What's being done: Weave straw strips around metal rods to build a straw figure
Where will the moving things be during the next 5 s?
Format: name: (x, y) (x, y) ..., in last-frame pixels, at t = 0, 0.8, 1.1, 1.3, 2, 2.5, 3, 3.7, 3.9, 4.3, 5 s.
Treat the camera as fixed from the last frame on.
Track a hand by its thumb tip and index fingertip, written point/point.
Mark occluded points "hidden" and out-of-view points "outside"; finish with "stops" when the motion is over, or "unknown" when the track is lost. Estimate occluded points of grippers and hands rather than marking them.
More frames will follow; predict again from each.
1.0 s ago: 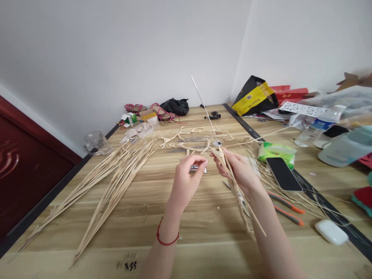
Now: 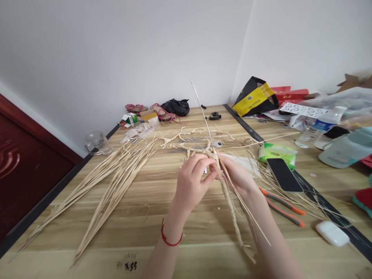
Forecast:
left hand: (215, 170)/(217, 164) (202, 160)/(207, 160) (207, 166)/(207, 166) (207, 165)/(206, 162) (205, 163)/(205, 166) (204, 167)/(203, 167) (202, 165)/(204, 168) (203, 164)/(205, 165) (204, 162)/(205, 163) (204, 161)/(207, 163) (208, 162)/(207, 161)

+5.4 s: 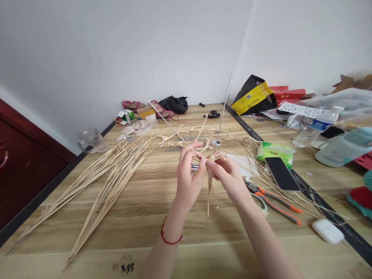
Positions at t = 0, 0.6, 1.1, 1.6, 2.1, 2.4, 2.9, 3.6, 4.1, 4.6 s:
straw figure with metal rods: (211, 159) (221, 157) (222, 157) (218, 159) (218, 159) (220, 160) (218, 161) (214, 161) stops
left hand: (204, 159)/(205, 160) (195, 161)/(201, 156) (206, 165)/(204, 163) (209, 175)/(208, 179) (209, 172)/(210, 181) (206, 165)/(209, 172) (216, 171)/(208, 164) (209, 170)/(207, 172) (201, 166)/(207, 169) (205, 166)/(207, 169)
right hand: (206, 161)/(208, 165) (216, 156)/(216, 163) (218, 155)/(217, 162) (213, 162)/(215, 168) (213, 162)/(214, 166) (211, 166)/(211, 166) (210, 169)/(215, 172) (210, 167)/(214, 170) (208, 163)/(209, 163) (209, 162)/(210, 163)

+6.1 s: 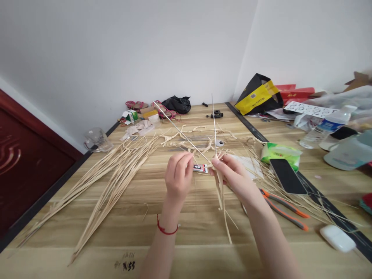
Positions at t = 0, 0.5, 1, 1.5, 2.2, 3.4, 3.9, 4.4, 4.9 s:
straw figure with metal rods: (216, 160) (217, 160) (222, 158) (220, 162) (210, 168) (207, 167) (214, 163) (223, 157) (216, 159)
left hand: (191, 160)/(195, 157) (190, 160)/(195, 157) (188, 162)/(195, 156) (178, 156)/(185, 154) (182, 154)/(185, 154) (197, 166)/(188, 154) (201, 169)/(193, 152) (213, 194)/(207, 181) (207, 168)/(202, 153)
right hand: (211, 159)/(214, 168) (213, 158)/(215, 166) (218, 155)/(219, 163) (216, 159)/(218, 169) (205, 164)/(208, 175) (202, 168)/(205, 172) (208, 162)/(209, 166) (221, 156)/(220, 159) (214, 160)/(214, 160)

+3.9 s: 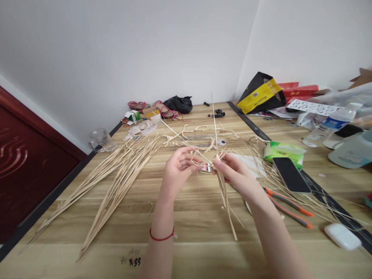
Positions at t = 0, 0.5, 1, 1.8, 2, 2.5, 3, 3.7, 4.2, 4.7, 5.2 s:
straw figure with metal rods: (217, 161) (227, 155) (220, 157) (217, 158) (220, 158) (219, 157) (219, 155) (215, 158) (213, 159) (217, 164) (220, 166)
left hand: (205, 167)/(197, 151) (217, 192)/(211, 179) (211, 166)/(206, 152) (212, 159)/(220, 152) (223, 167)/(220, 147) (219, 168)/(216, 151) (217, 168)/(217, 150) (217, 172)/(206, 156) (210, 160)/(211, 158) (211, 170)/(211, 170) (213, 172)/(220, 171)
right hand: (212, 160)/(213, 165) (225, 154)/(224, 157) (218, 158)/(218, 158) (216, 162)/(218, 161) (218, 161)/(220, 159) (218, 156)/(220, 158) (218, 155)/(218, 158) (216, 158)/(217, 161) (216, 158)/(212, 165) (215, 160)/(215, 168) (218, 160)/(220, 171)

